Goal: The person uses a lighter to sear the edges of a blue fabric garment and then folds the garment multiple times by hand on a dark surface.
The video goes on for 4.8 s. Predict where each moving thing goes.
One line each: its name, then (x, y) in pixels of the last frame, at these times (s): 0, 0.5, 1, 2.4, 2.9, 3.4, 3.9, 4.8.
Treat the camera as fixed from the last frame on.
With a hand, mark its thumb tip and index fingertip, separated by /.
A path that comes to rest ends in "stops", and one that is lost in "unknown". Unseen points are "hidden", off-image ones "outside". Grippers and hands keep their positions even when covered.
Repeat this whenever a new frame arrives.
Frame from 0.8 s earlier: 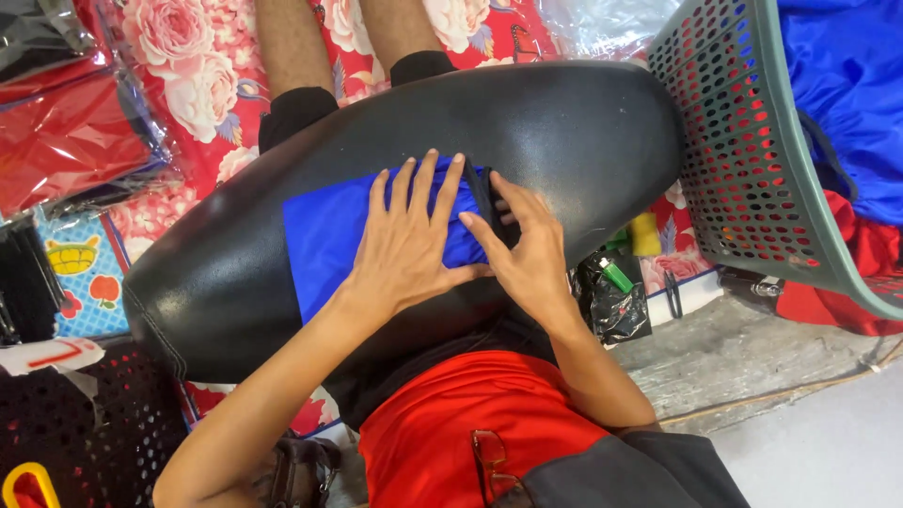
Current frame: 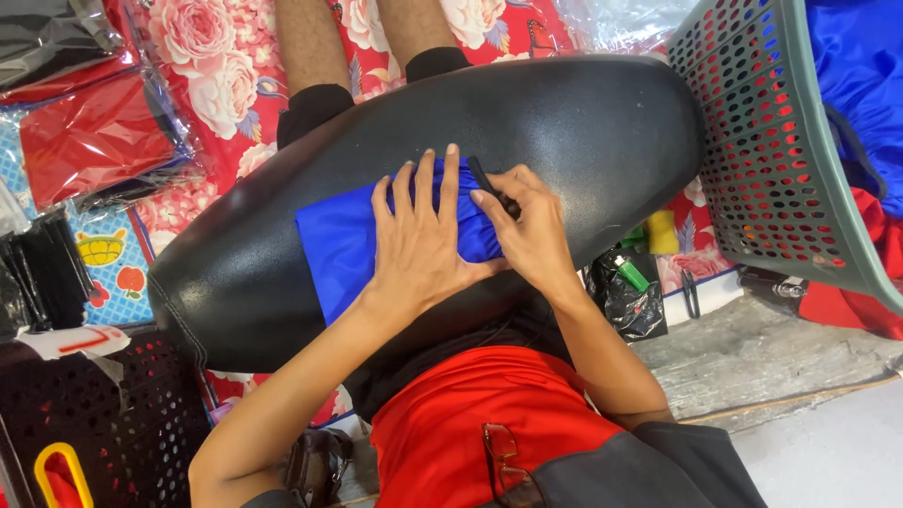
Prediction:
folded blue fabric garment: (395, 243) (388, 239) (392, 235) (387, 237) (404, 237) (410, 240) (403, 244) (464, 236)
left hand: (510, 267)/(454, 148) (490, 271)/(419, 159) (413, 264)/(353, 180) (392, 260)/(315, 194) (385, 231)/(302, 174) (474, 182)/(432, 143) (486, 197)/(457, 177) (389, 242)/(398, 205)
right hand: (474, 197)/(476, 175) (442, 217)/(435, 163) (455, 206)/(431, 163) (461, 212)/(433, 160) (488, 207)/(480, 160) (500, 217)/(507, 208) (493, 217)/(514, 194) (543, 212)/(535, 183)

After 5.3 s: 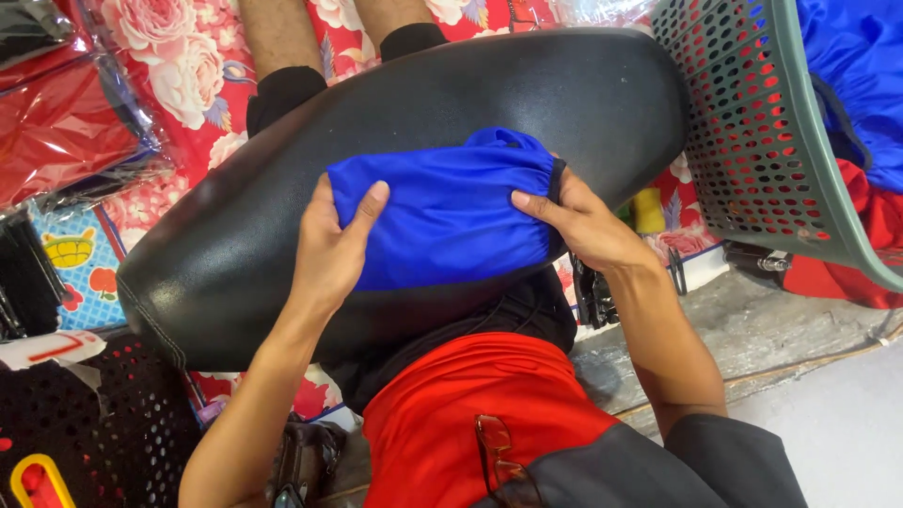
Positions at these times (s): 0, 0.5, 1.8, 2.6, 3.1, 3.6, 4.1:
folded blue fabric garment: (444, 214) (445, 226) (431, 245) (428, 236) (438, 226) (433, 222) (442, 204)
left hand: (388, 183)/(373, 175) (361, 191)/(363, 189) (489, 194)/(474, 197) (399, 219)/(369, 211) (353, 209)/(341, 210) (338, 205)/(337, 159) (351, 145)/(354, 124)
right hand: (517, 200)/(515, 159) (511, 209)/(519, 158) (488, 218)/(484, 158) (491, 160)/(491, 170) (505, 156)/(511, 149) (511, 159)/(504, 157) (527, 158)/(528, 152)

